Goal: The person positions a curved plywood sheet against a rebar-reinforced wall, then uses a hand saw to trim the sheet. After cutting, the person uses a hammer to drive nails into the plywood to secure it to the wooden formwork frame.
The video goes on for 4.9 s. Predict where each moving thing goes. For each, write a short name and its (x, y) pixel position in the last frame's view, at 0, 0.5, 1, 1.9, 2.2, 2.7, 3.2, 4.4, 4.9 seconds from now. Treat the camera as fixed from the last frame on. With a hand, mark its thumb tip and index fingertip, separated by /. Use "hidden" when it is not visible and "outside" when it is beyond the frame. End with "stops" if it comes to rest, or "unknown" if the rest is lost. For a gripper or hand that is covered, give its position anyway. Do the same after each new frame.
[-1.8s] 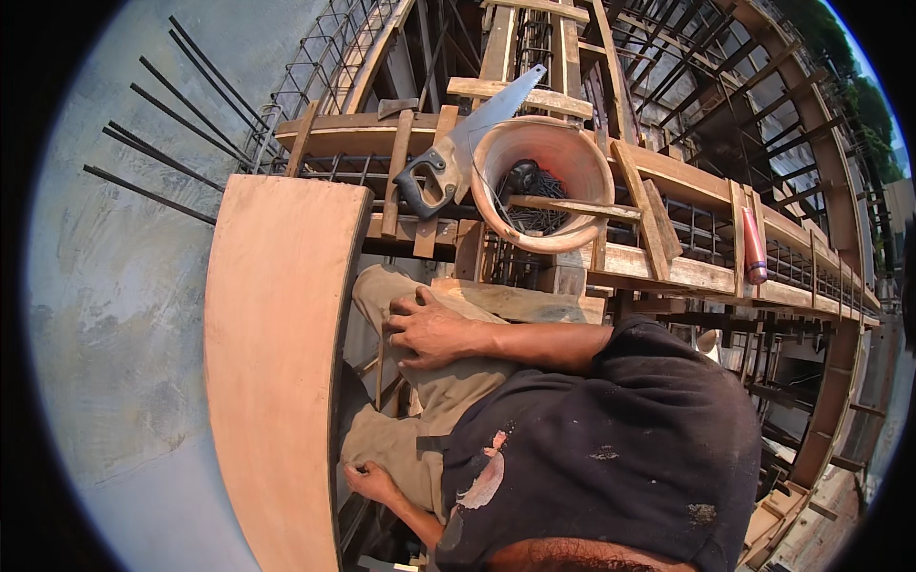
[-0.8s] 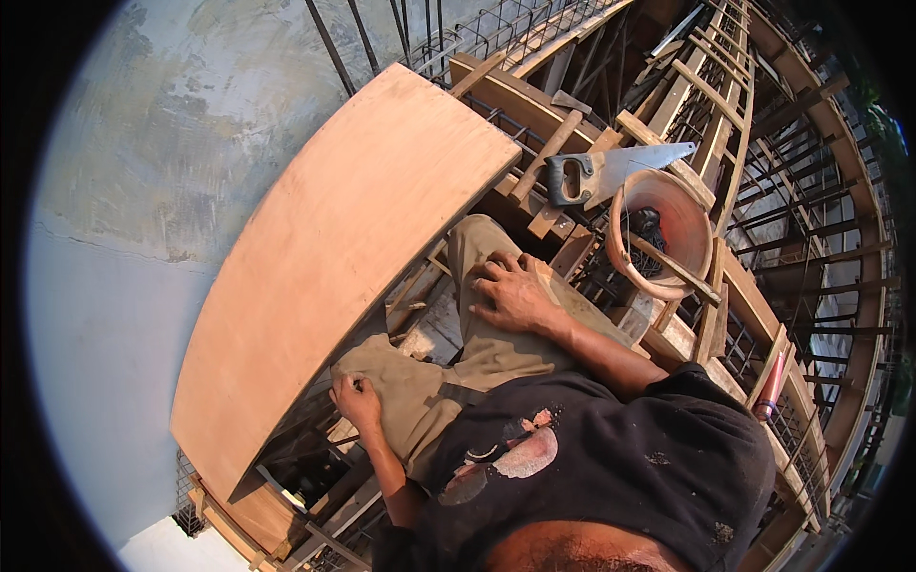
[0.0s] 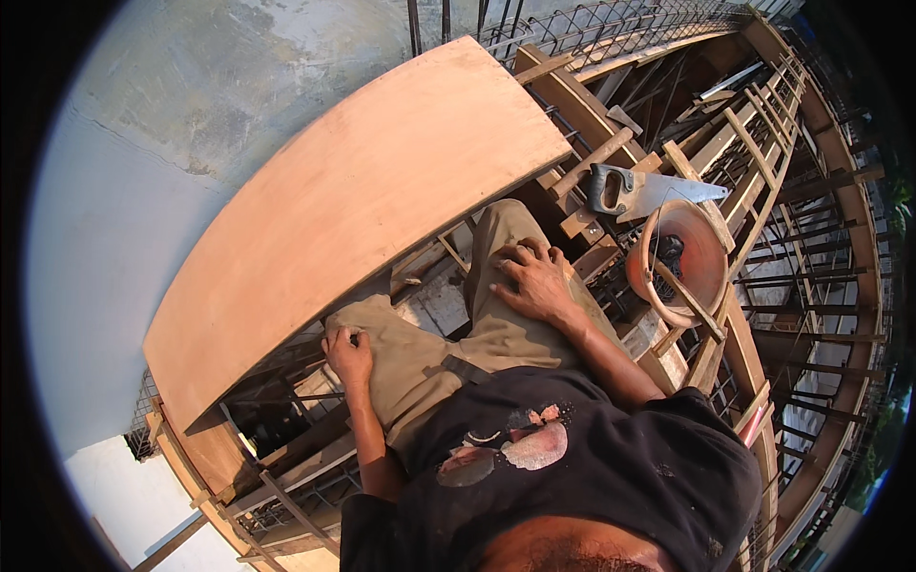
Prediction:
plywood panel: (351, 204) (351, 204) (351, 204) (293, 246) (275, 252) (256, 184) (252, 167) (255, 163) (258, 157)
left hand: (361, 333)/(355, 334) (364, 334)/(353, 332) (368, 331)/(361, 331) (280, 326)/(290, 307) (255, 317)/(272, 304) (175, 250)/(197, 242) (152, 197)/(179, 222) (139, 221)/(128, 213) (127, 213)/(118, 215)
right hand: (496, 290)/(499, 268) (498, 289)/(500, 266) (502, 288)/(503, 263) (456, 240)/(415, 212) (435, 210)/(398, 195) (389, 101)/(340, 78) (359, 48)/(312, 32) (330, 26)/(295, 8) (327, 24)/(298, 3)

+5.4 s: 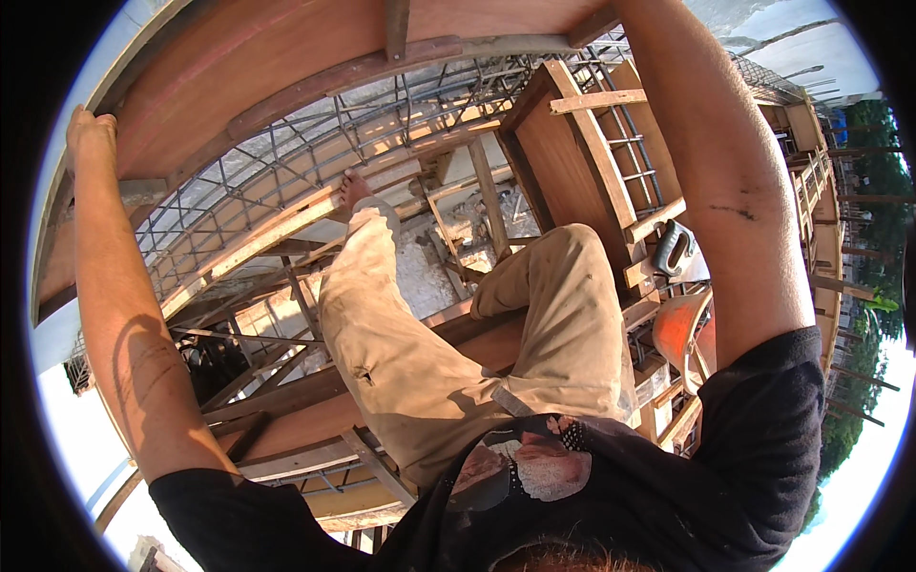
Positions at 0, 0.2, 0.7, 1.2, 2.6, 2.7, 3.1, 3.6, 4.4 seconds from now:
plywood panel: (279, 60) (280, 59) (267, 61) (272, 58) (393, 142) (399, 145) (437, 149) (418, 144) (540, 143)
right hand: outside outside outside outside (502, 224)/(470, 212) (501, 233)/(475, 219) (618, 151)/(640, 136) (603, 148)/(608, 168) (605, 266)/(618, 244)

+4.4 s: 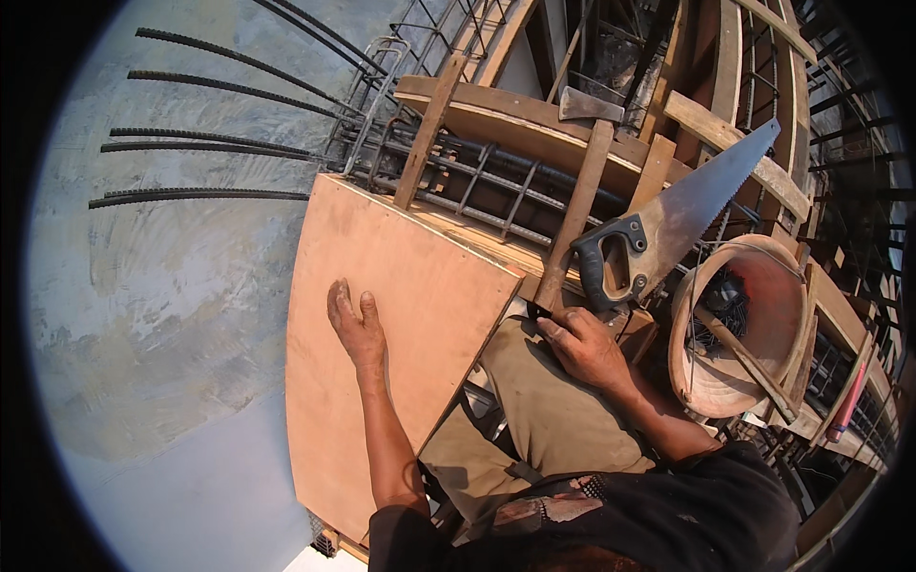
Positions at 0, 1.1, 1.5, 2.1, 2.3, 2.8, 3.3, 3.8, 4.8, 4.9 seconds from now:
hand saw: (673, 222) (673, 222) (673, 222) (673, 222) (673, 222) (673, 222) (673, 222) (666, 204) (502, 231) (449, 288)
short wooden block: (804, 357) (804, 357) (804, 357) (802, 335) (787, 332) (781, 329) (805, 347) (802, 361) stops
left hand: (368, 293)/(344, 281) (400, 251)/(365, 233) (392, 232)/(360, 216) unknown
right hand: (552, 340)/(542, 319) (536, 356)/(530, 333) (552, 353)/(546, 333) (795, 368)/(808, 365) (766, 357)/(789, 352) (761, 350)/(783, 342) (822, 405)/(833, 382) (574, 315)/(574, 267) (547, 407)/(602, 383) (571, 371)/(586, 320)

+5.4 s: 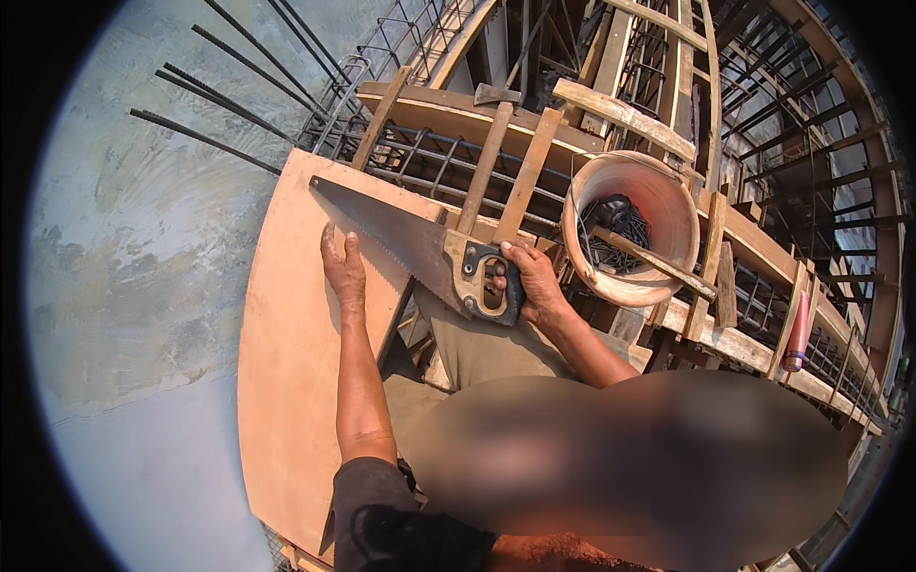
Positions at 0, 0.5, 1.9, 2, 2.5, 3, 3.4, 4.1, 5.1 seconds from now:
hand saw: (425, 255) (430, 241) (406, 232) (407, 232) (405, 234) (407, 234) stops
left hand: (352, 234)/(330, 223) (378, 218)/(353, 199) (363, 216)/(341, 200) (365, 216)/(342, 199) (366, 215)/(342, 200) (369, 215)/(343, 198) (367, 214)/(344, 196) (368, 214)/(344, 196) (392, 219)/(343, 194)
right hand: (504, 244)/(498, 245) (512, 235)/(507, 240) (481, 245)/(485, 230) stops

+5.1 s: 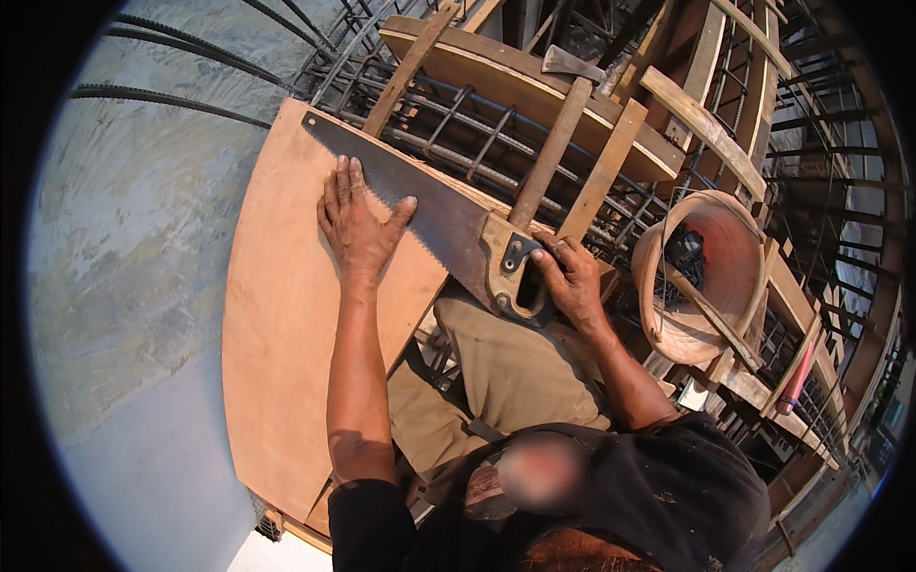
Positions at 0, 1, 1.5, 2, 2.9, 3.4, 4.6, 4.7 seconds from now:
left hand: (417, 202)/(352, 161) (418, 200)/(353, 161) (416, 200)/(354, 162) (418, 198)/(356, 162) (417, 193)/(357, 154) (428, 206)/(377, 189) (431, 207)/(390, 173) (432, 205)/(389, 175)

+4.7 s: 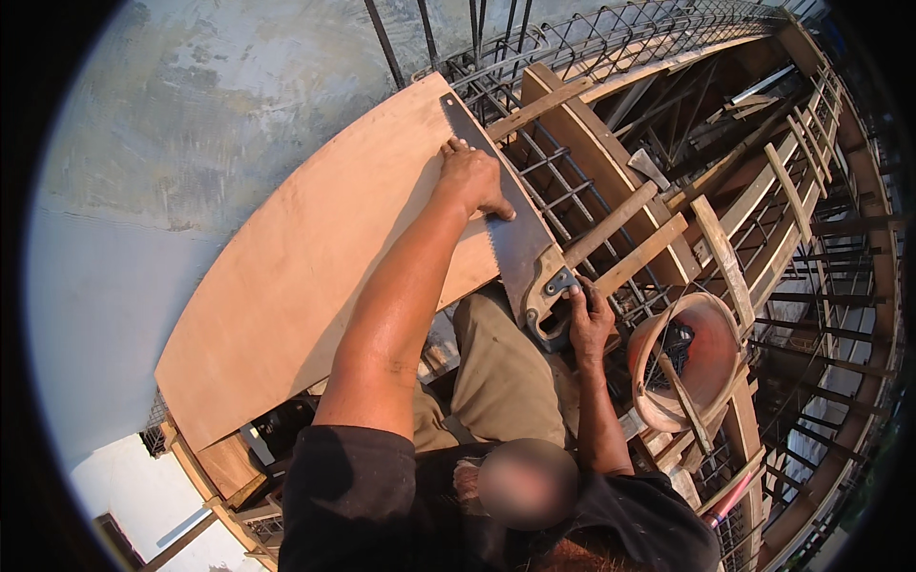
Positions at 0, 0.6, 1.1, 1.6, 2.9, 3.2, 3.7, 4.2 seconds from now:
left hand: (504, 220)/(479, 180) (500, 216)/(470, 180) (491, 214)/(461, 178) stops
right hand: (574, 288)/(578, 278) (576, 292)/(588, 278) (619, 371)/(628, 349) (680, 353)/(688, 327) (788, 524)/(826, 470) (782, 444)/(782, 412) (675, 350)/(667, 333) (698, 308)/(696, 288)

